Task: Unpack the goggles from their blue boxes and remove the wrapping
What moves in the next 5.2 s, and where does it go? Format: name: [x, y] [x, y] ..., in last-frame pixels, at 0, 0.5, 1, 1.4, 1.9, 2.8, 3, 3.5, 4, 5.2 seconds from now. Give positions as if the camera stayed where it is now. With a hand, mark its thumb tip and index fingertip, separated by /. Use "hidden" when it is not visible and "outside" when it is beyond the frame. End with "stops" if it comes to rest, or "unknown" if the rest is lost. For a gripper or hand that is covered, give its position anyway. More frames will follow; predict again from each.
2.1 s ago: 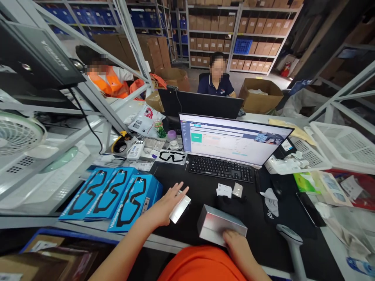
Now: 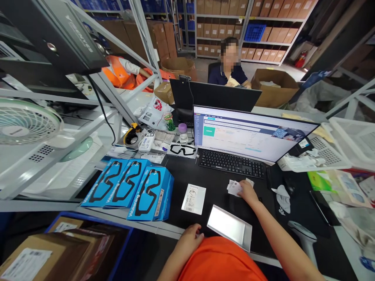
silver rectangular packaging tray: [229, 227] [229, 227] [229, 227] [229, 227] [229, 226] [236, 183] stops
white paper cards: [234, 187] [234, 188] [241, 189] [229, 221] [235, 184] stops
black zippered goggle case: [238, 206] [238, 206] [238, 206] [238, 206] [241, 204] [243, 213] [244, 216] [244, 215] [263, 228] [232, 204]
left hand: [201, 235]/[201, 228] [201, 234]/[201, 226] [201, 233]/[201, 226] [208, 229]/[204, 220] [215, 223]/[213, 234] [232, 196]/[238, 201] [249, 223]/[242, 206] [244, 208]/[239, 201] [261, 241]/[251, 208] [226, 185]/[237, 189]
right hand: [238, 194]/[237, 185] [236, 189]/[237, 182] [242, 194]/[240, 193] [240, 219]/[234, 211] [257, 218]/[248, 198] unknown

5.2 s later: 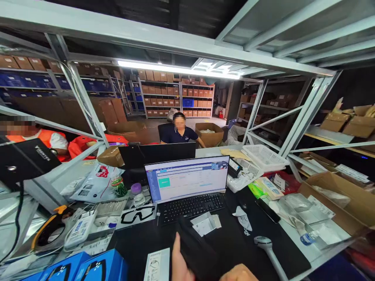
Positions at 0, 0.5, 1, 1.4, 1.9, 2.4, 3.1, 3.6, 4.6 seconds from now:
black zippered goggle case: [197, 250] [201, 260] [203, 255] [202, 257] [211, 259] [216, 257] [206, 272] [206, 274] [217, 263]
gray pouch with blue drawstring: hidden [199, 249] [209, 250] [222, 254] [248, 252] [248, 266] [227, 245] [227, 245] [233, 247]
left hand: [186, 230]/[199, 230] [197, 252]/[191, 244] outside/[204, 252] [202, 279]/[201, 257] [214, 249]/[215, 244] [220, 245]/[219, 240] outside outside [207, 272]/[204, 254]

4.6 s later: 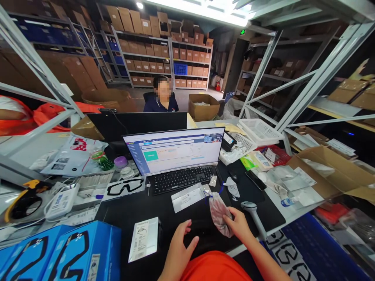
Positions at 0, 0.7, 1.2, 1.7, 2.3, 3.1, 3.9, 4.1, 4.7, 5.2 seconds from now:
gray pouch with blue drawstring: [220, 214] [202, 228] [202, 228] [201, 217] [198, 220] [206, 217] [203, 210] [198, 205] [210, 198] [206, 187]
dark tinted goggle lens: hidden hidden hidden hidden [196, 224] hidden [226, 207] [227, 201] stops
left hand: [194, 236]/[191, 222] [194, 234]/[196, 235] [196, 230]/[193, 229] [189, 223]/[188, 220] [209, 237]/[199, 218] [200, 233]/[194, 214] [184, 212]/[183, 213] [177, 208]/[177, 210] [194, 204]/[192, 204] [181, 196]/[181, 196]
right hand: [224, 216]/[220, 215] [205, 240]/[200, 225] [208, 234]/[199, 232] [217, 222]/[211, 225] [212, 230]/[206, 236] [213, 223]/[207, 224] [230, 212]/[228, 211] [237, 207]/[233, 205] [241, 210]/[239, 208] [238, 210]/[236, 210]

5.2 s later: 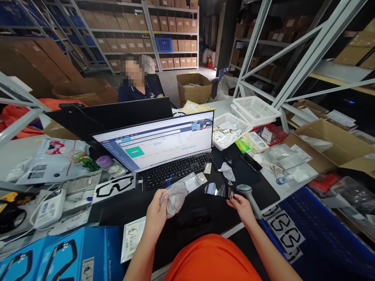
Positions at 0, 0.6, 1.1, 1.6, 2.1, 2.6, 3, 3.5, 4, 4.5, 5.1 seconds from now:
gray pouch with blue drawstring: [175, 198] [184, 195] [189, 210] [182, 205] stops
dark tinted goggle lens: [219, 190] [218, 192] [222, 192] [211, 201] [204, 216] [199, 211] [205, 217] [192, 209] [187, 206] [188, 202] [190, 200]
left hand: [167, 194]/[169, 193] [182, 204]/[179, 201] [187, 208]/[183, 204] [190, 211]/[184, 191] [195, 232]/[196, 210] [196, 233]/[193, 214] [194, 240]/[200, 219] [194, 224]/[196, 219] [188, 220]/[189, 216] [190, 215]/[188, 208] [188, 214]/[190, 208]
right hand: [231, 198]/[230, 197] [230, 200]/[229, 199] [233, 200]/[232, 200] [226, 204]/[225, 201] [216, 207]/[215, 208] [209, 208]/[215, 208] [217, 198]/[215, 204] [210, 222]/[196, 215] [211, 210]/[203, 202] unknown

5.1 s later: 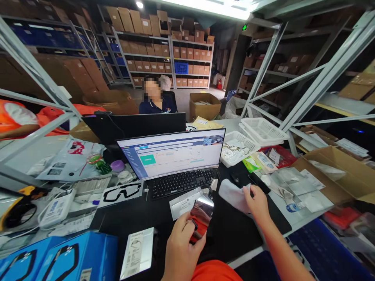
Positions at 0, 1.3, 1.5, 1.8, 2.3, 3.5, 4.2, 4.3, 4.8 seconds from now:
dark tinted goggle lens: [201, 215] [199, 230] [194, 221] [191, 222] [189, 220] [193, 220] [211, 251] [210, 267] [201, 275]
light gray cleaning cloth: [236, 196] [208, 224] [196, 244] [199, 229] [195, 233] [200, 246] [228, 253] [217, 261] [213, 271]
left hand: [199, 230]/[201, 224] [194, 242]/[196, 243] [189, 240]/[191, 244] [190, 237]/[191, 240] [187, 239]/[189, 239] [190, 240]/[192, 241] [191, 254]/[197, 258] [196, 258]/[201, 259] [188, 252]/[193, 258]
right hand: [242, 189]/[246, 197] [204, 219]/[215, 227] [188, 237]/[206, 244] [193, 221]/[208, 232] [191, 222]/[206, 232] [196, 240]/[218, 243] [214, 252]/[232, 234] [207, 254]/[224, 242] [198, 255]/[218, 240]

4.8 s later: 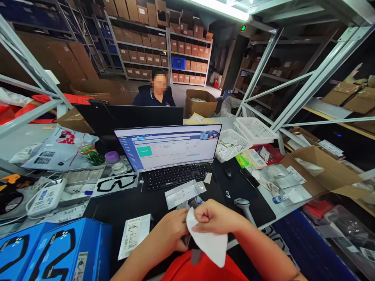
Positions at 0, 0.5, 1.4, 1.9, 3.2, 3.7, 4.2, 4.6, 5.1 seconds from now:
dark tinted goggle lens: [196, 250] [187, 246] [194, 224] [200, 227] [196, 243] [191, 241] [181, 234] [188, 239] [188, 196]
light gray cleaning cloth: [209, 239] [201, 237] [215, 211] [217, 209] [203, 235] [200, 232] [192, 226] [198, 226] [219, 189]
left hand: [184, 232]/[189, 236] [183, 236]/[181, 234] [177, 228]/[173, 234] [179, 224]/[182, 231] [186, 237]/[185, 229] [185, 235]/[182, 227] [180, 233]/[179, 224] [179, 229]/[180, 225] [178, 211]/[178, 215]
right hand: [195, 230]/[213, 219] [190, 235]/[204, 221] [216, 212]/[226, 204] [227, 208]/[233, 207] [196, 238]/[211, 224] [194, 233]/[208, 221] [186, 226]/[201, 215] [194, 230]/[207, 216] [226, 189]/[228, 196]

